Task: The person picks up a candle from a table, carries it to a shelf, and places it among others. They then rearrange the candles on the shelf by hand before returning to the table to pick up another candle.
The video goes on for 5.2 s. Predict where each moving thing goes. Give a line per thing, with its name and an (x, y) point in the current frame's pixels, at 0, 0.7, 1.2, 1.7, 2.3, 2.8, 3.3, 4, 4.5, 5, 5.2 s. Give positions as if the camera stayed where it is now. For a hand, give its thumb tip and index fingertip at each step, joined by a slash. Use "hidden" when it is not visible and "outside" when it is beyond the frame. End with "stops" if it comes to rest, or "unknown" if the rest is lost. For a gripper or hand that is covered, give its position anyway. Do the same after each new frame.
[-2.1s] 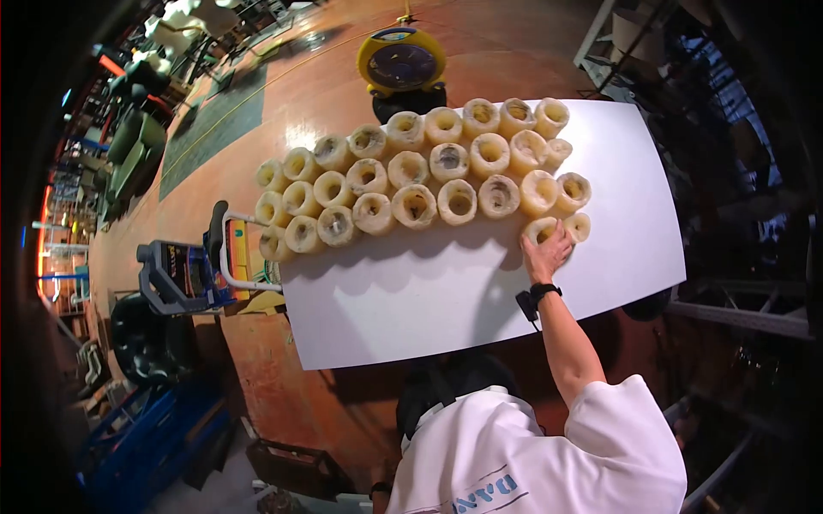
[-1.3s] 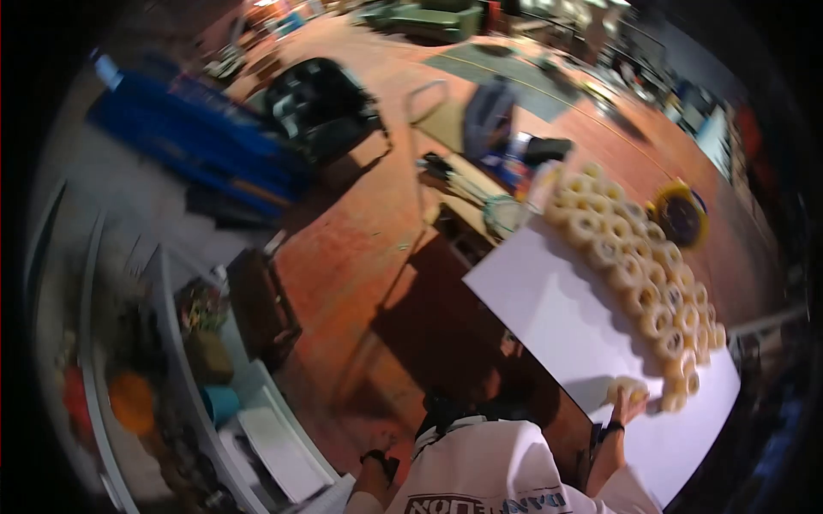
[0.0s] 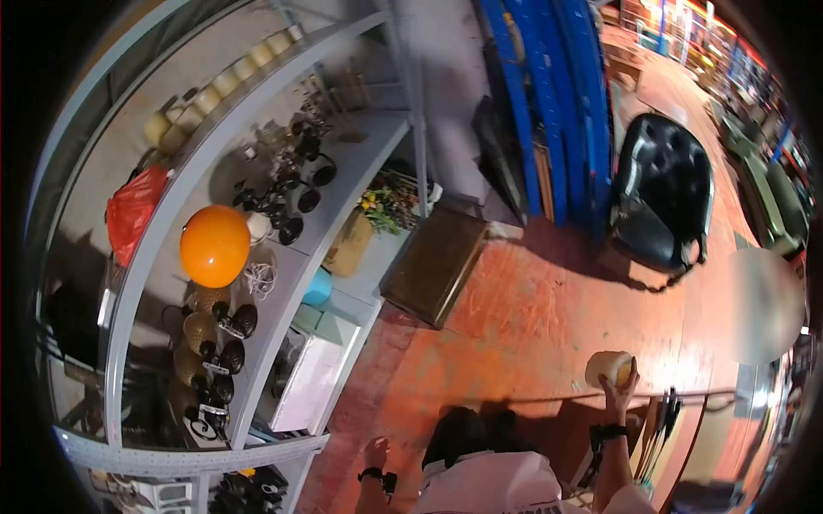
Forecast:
wide hollow cream candle: (610, 370) (494, 120) (370, 10) (305, 15) (296, 38) (293, 30) (290, 22) (293, 32) stops
left hand: (385, 441)/(386, 439) (212, 192)/(196, 189) (211, 134)/(204, 134) (218, 108)/(206, 119) (217, 103)/(206, 114) (219, 99)/(208, 117) (216, 109)/(205, 127) (217, 99)/(208, 117) (217, 104)/(207, 123) (216, 106)/(205, 121) (214, 115)/(203, 128)
right hand: (602, 378)/(634, 357) (498, 132)/(507, 95) (374, 13)/outside (303, 19)/(302, 6) (289, 38)/(286, 27) (296, 30)/(295, 17) (291, 24)/(293, 15) (290, 35)/(291, 20) (295, 33)/(292, 19) (329, 21)/(322, 15) (335, 23)/(332, 18)

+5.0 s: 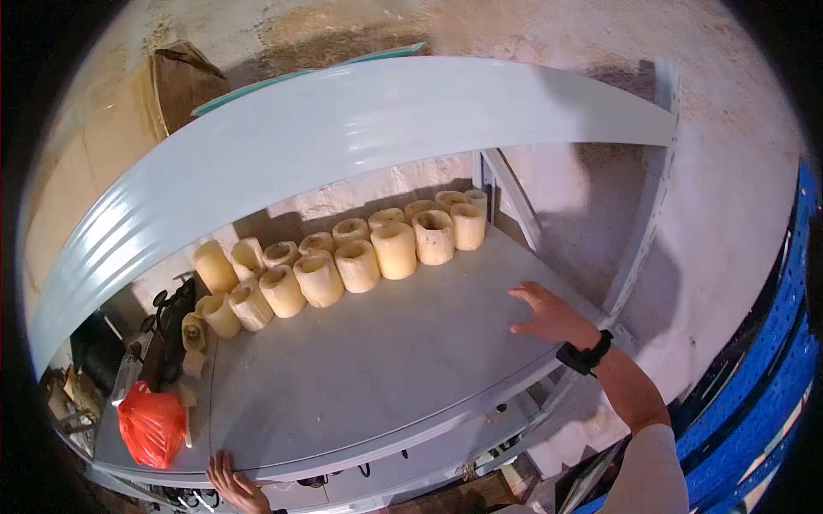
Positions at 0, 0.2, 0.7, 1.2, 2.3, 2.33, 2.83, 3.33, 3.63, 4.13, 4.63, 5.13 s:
left hand: (236, 473)/(226, 457) (235, 473)/(225, 456) (232, 473)/(221, 457) (235, 475)/(222, 459) outside unknown
right hand: (517, 328)/(516, 290) (519, 358)/(526, 323) (506, 373)/(515, 340) (511, 371)/(522, 340) outside outside outside outside unknown

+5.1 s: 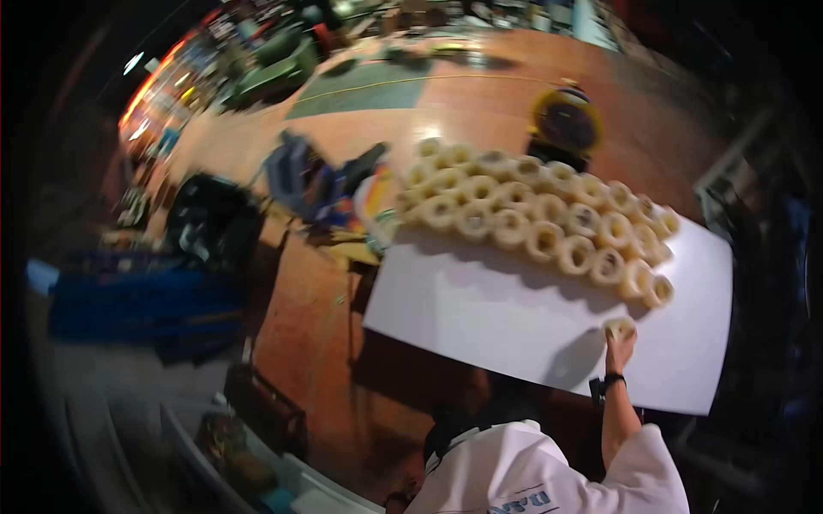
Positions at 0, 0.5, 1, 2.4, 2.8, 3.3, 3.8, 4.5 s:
small hollow cream candle: (620, 330) (408, 345) (310, 327) (121, 373) (98, 403) (97, 432) (106, 443) hidden
left hand: (400, 470)/(407, 472) (376, 478)/(382, 478) (348, 476)/(354, 475) (135, 494)/(133, 497) (137, 494)/(137, 499) (130, 490)/(130, 494) stops
right hand: (608, 329)/(629, 323) (389, 366)/(407, 335) (298, 338)/(304, 312) (127, 371)/(119, 364) (102, 401)/(97, 397) (98, 434)/(96, 434) (108, 447)/(102, 442) (111, 448)/(105, 446)

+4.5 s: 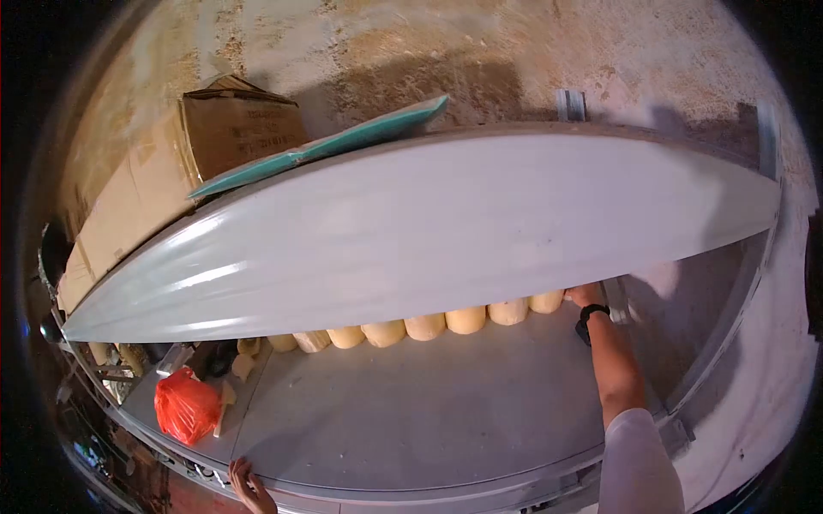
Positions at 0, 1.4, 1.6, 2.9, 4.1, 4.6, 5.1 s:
right hand: (564, 291)/(576, 266) (505, 448)/(516, 434) (499, 448)/(515, 424) (507, 443)/(520, 419) unknown

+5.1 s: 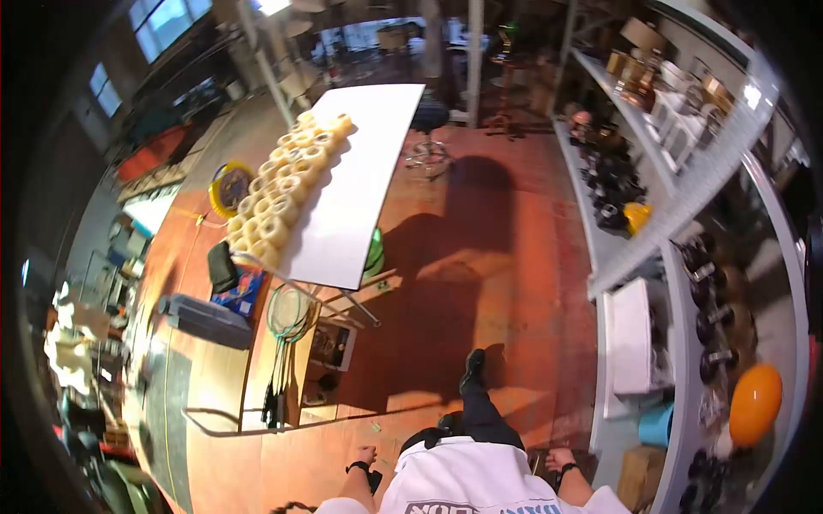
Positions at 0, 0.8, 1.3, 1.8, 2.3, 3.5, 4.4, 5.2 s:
hollow cream candle with darkened center: (343, 123) (343, 123) (343, 123) (343, 123) (343, 124) hidden outside hidden
left hand: (374, 444)/(375, 447) (388, 399)/(392, 405) (382, 352)/(388, 356) (400, 293)/(405, 301) (441, 243)/(444, 249) unknown
right hand: (551, 450)/(549, 452) (506, 251)/(505, 251) (474, 204)/(475, 205) (386, 124)/(386, 119) (346, 119)/(333, 109) unknown

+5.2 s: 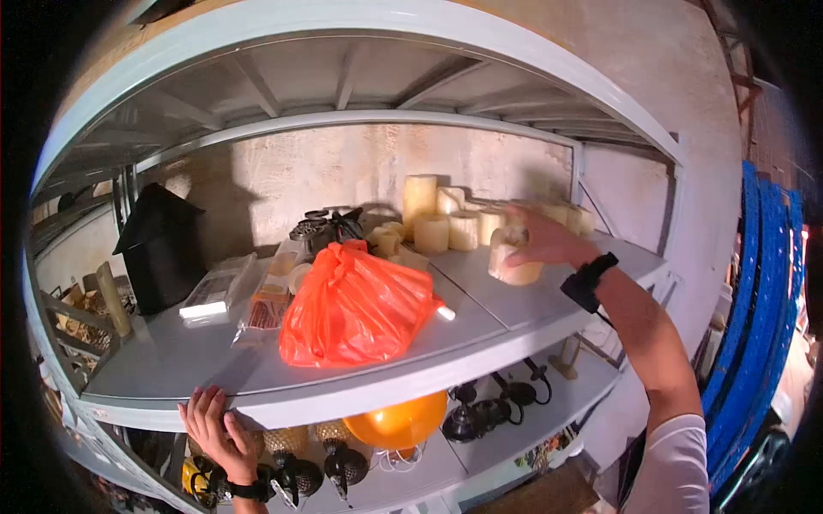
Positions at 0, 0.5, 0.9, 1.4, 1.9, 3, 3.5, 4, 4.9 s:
hollow cream candle with darkened center: (514, 254) (458, 245) (448, 245) (448, 248) (448, 248) hidden hidden hidden hidden
right hand: (512, 265)/(509, 209) (453, 250)/(451, 214) (438, 248)/(439, 216) (443, 251)/(449, 220) (446, 250)/(457, 212) unknown

